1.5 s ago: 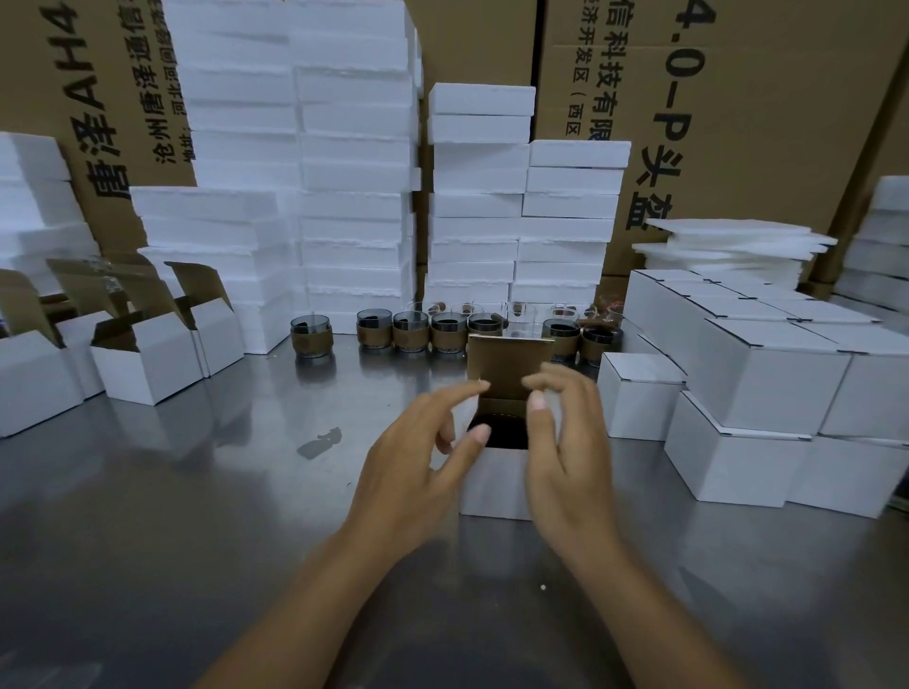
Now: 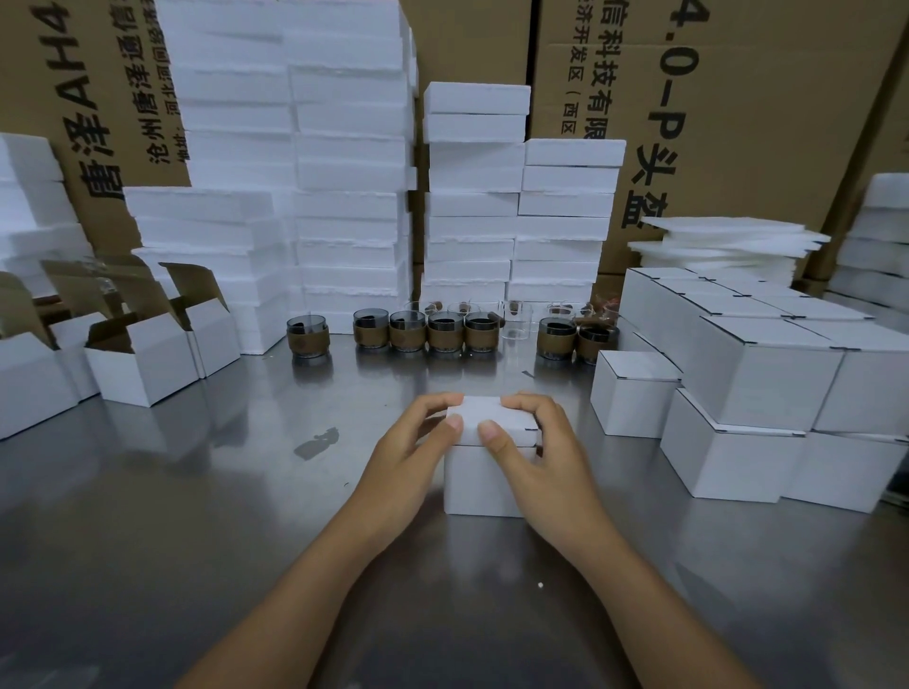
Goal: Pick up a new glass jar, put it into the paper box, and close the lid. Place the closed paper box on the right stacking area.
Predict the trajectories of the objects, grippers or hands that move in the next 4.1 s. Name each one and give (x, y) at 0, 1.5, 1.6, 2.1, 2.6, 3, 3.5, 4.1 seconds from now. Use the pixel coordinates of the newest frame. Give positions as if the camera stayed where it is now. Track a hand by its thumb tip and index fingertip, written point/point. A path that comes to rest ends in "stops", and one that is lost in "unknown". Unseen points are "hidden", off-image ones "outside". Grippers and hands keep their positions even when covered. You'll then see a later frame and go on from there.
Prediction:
white paper box: (490, 457) (639, 430) (636, 430) (655, 436) stops
white paper box: (142, 357) (142, 357) (142, 357) (142, 357) (142, 357) (141, 363) (385, 350) (434, 414)
left hand: (456, 414)/(469, 401) (429, 414)/(448, 408) (432, 417)/(448, 409) (354, 399)/(362, 386) (131, 365)/(96, 331) (159, 363)/(149, 359) (408, 375)/(396, 370) (439, 409)/(431, 385)
right hand: (481, 424)/(495, 403) (610, 420)/(646, 400) (603, 422)/(635, 398) (490, 455)/(488, 455) (457, 440)/(467, 444) (465, 440)/(470, 441) (481, 450)/(484, 456) (487, 439)/(484, 406)

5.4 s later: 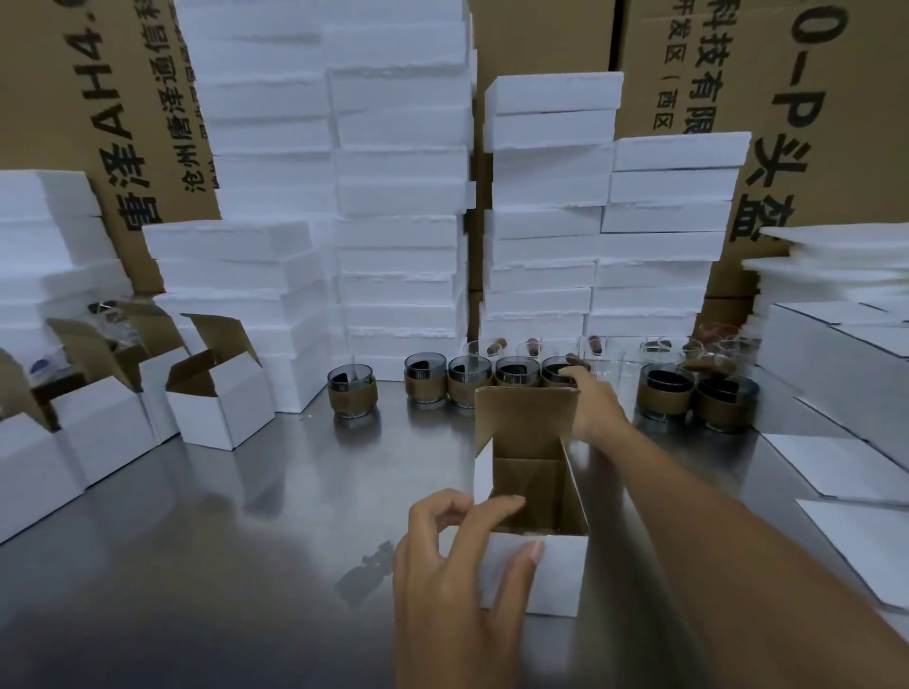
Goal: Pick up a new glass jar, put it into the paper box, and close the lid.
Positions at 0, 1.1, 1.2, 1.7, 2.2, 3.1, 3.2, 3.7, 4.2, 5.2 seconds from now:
white paper box: (530, 528) (543, 549) stops
glass jar with brown sleeve: (562, 376) (654, 541) (643, 588) (610, 614) (655, 578) (641, 603) (630, 619) (618, 601) (626, 606) (627, 629)
left hand: (549, 564)/(525, 515) (537, 565)/(535, 507) (570, 576)/(570, 513) (567, 593)/(604, 577) (572, 578)/(615, 574) (551, 564)/(611, 557) (548, 562)/(609, 574) (566, 575)/(590, 531) (601, 649)/(595, 539) (619, 637)/(602, 557)
right hand: (562, 410)/(560, 372) (659, 519)/(690, 483) (641, 564)/(666, 518) (624, 624)/(602, 519) (686, 542)/(592, 541) (585, 617)/(659, 557) (560, 649)/(656, 573) (552, 669)/(642, 565) (564, 655)/(641, 558) (638, 551)/(587, 582)

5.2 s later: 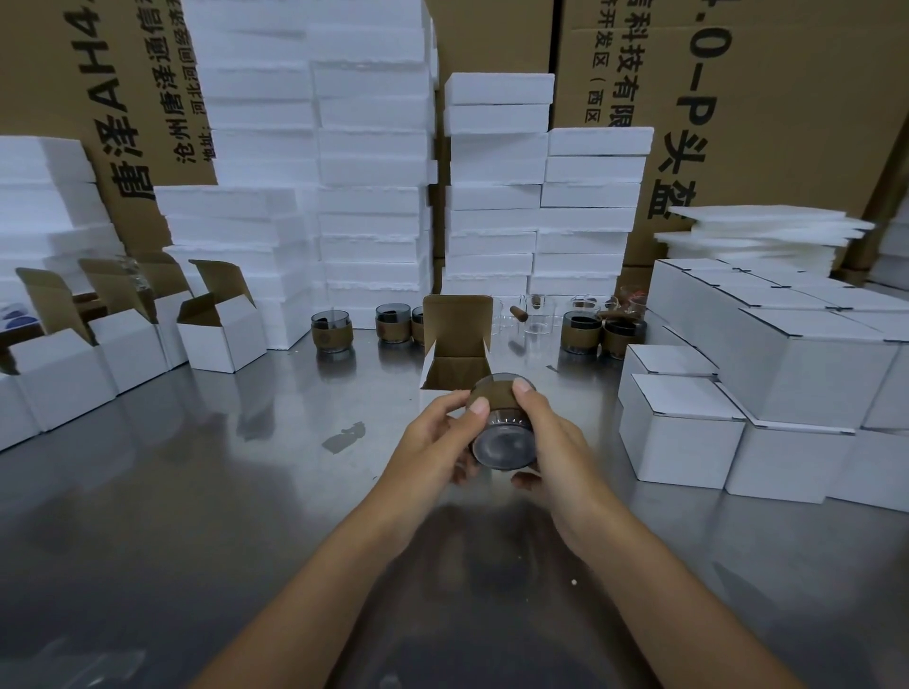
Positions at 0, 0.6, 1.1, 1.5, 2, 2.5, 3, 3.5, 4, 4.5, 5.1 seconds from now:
white paper box: (454, 381) (454, 381) (456, 398) (506, 446) (513, 453) (503, 445) (504, 444) (504, 443) (499, 449) stops
glass jar with brown sleeve: (501, 422) (504, 410) (505, 385) (512, 363) (522, 378) (509, 391) (505, 421) (505, 421) hidden hidden hidden
left hand: (485, 403)/(494, 393) (471, 394)/(468, 374) (449, 405)/(445, 379) (498, 431)/(495, 416) (505, 443)/(495, 436) (498, 436)/(483, 433) (496, 420)/(498, 392) (483, 405)/(453, 367) (480, 418)/(487, 378) (464, 392)/(489, 398) (467, 416)/(472, 377)
right hand: (511, 380)/(485, 409) (512, 384)/(496, 395) (476, 402)/(534, 345) (485, 389)/(540, 332) (496, 404)/(517, 359) (493, 416)/(505, 413) (530, 386)/(508, 382) (527, 396)/(548, 361) (524, 400)/(523, 388) (492, 407)/(509, 384) (532, 414)/(500, 394)

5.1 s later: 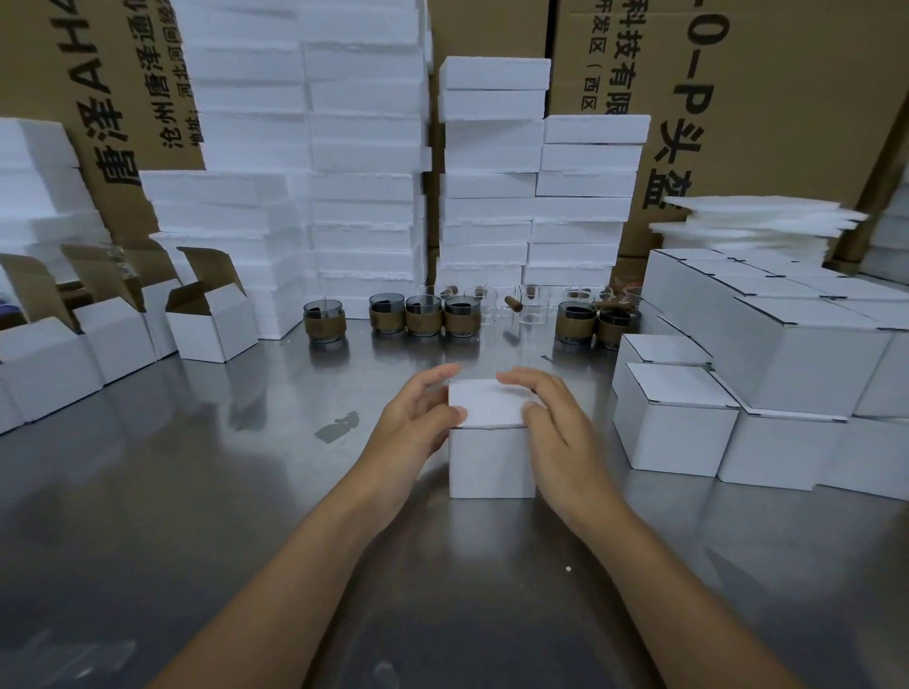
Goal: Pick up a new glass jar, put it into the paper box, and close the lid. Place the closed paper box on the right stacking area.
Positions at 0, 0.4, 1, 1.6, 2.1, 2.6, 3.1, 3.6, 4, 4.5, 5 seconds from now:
white paper box: (491, 439) (486, 434) (559, 309) (617, 340) stops
white paper box: (210, 321) (210, 321) (210, 321) (210, 321) (210, 321) (210, 321) (210, 322) (341, 336) (438, 393) (443, 379) (447, 377)
left hand: (462, 405)/(467, 366) (461, 402)/(456, 364) (445, 387)/(447, 371) (456, 386)/(454, 373) (416, 384)/(420, 368) (224, 338)/(229, 339) (199, 326)/(193, 314) (346, 335)/(345, 333) (454, 387)/(451, 383) (464, 389)/(440, 345) (466, 396)/(436, 343)
right hand: (527, 403)/(495, 383) (442, 447)/(480, 383) (526, 320)/(567, 281) (588, 331)/(626, 307) (454, 381)/(451, 364) (445, 395)/(442, 402) (445, 399)/(442, 405) (458, 393)/(451, 388) (505, 374)/(492, 369) (517, 347)/(524, 333) (559, 328)/(567, 302)

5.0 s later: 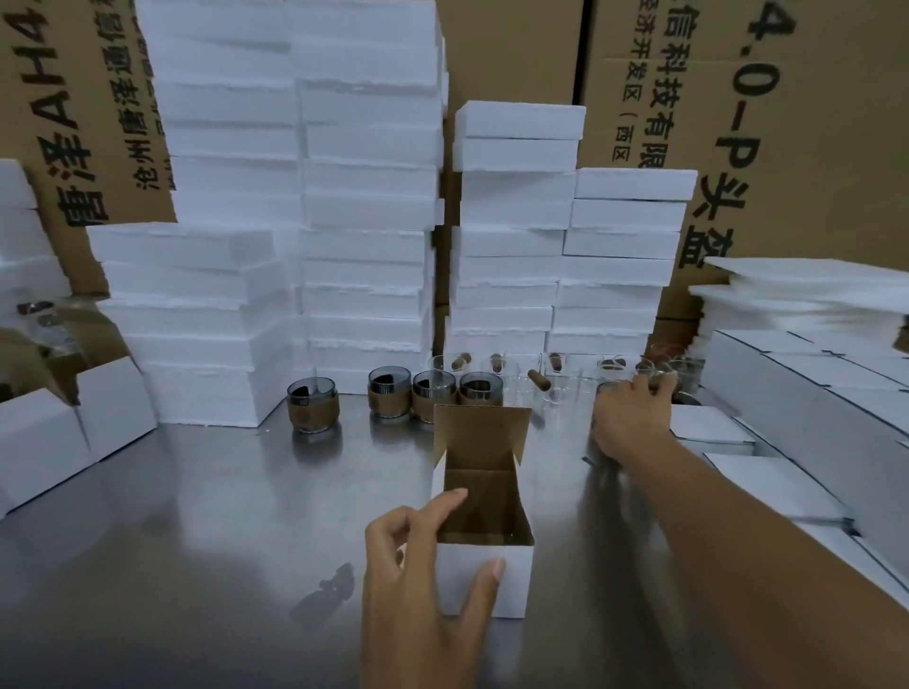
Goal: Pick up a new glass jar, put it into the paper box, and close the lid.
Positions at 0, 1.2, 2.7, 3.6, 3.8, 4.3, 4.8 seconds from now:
glass jar with brown sleeve: (619, 405) (589, 631) (594, 645) (623, 668) (621, 672) (587, 660) (593, 673)
left hand: (510, 570)/(468, 488) (470, 583)/(522, 581) outside/(552, 571) (591, 667)/(568, 588) outside/(562, 587) (502, 605)/(540, 584) (525, 625)/(533, 563)
right hand: (603, 422)/(609, 387) (601, 611)/(609, 598) (637, 595)/(584, 594) (645, 590)/(574, 594) (644, 592)/(564, 587) (575, 648)/(606, 586) outside/(607, 591)

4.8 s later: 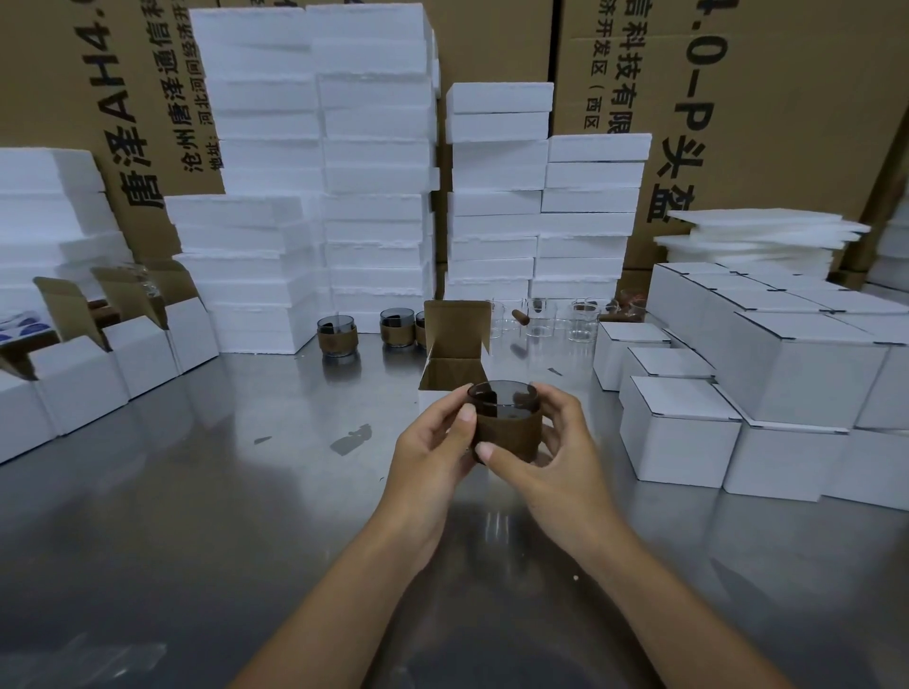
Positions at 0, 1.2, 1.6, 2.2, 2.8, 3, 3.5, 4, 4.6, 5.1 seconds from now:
white paper box: (452, 379) (452, 379) (453, 401) (533, 461) (525, 461) (526, 460) (529, 457) (524, 460) (510, 461) (514, 461)
glass jar with brown sleeve: (504, 420) (521, 416) (517, 400) (536, 381) (532, 400) (523, 420) (527, 437) (527, 437) hidden hidden
left hand: (471, 409)/(481, 384) (448, 397)/(456, 369) (442, 406)/(439, 388) (522, 442)/(513, 445) (511, 440)/(502, 449) (514, 439)/(500, 448) (485, 398)/(483, 362) (496, 424)/(495, 372) (483, 407)/(496, 399) (497, 422)/(498, 401)
right hand: (475, 447)/(519, 387) (519, 397)/(529, 388) (515, 407)/(533, 371) (521, 396)/(555, 344) (506, 424)/(535, 425) (519, 422)/(525, 438) (563, 394)/(579, 360) (540, 420)/(541, 377) (535, 403)/(526, 391) (535, 416)/(526, 412)

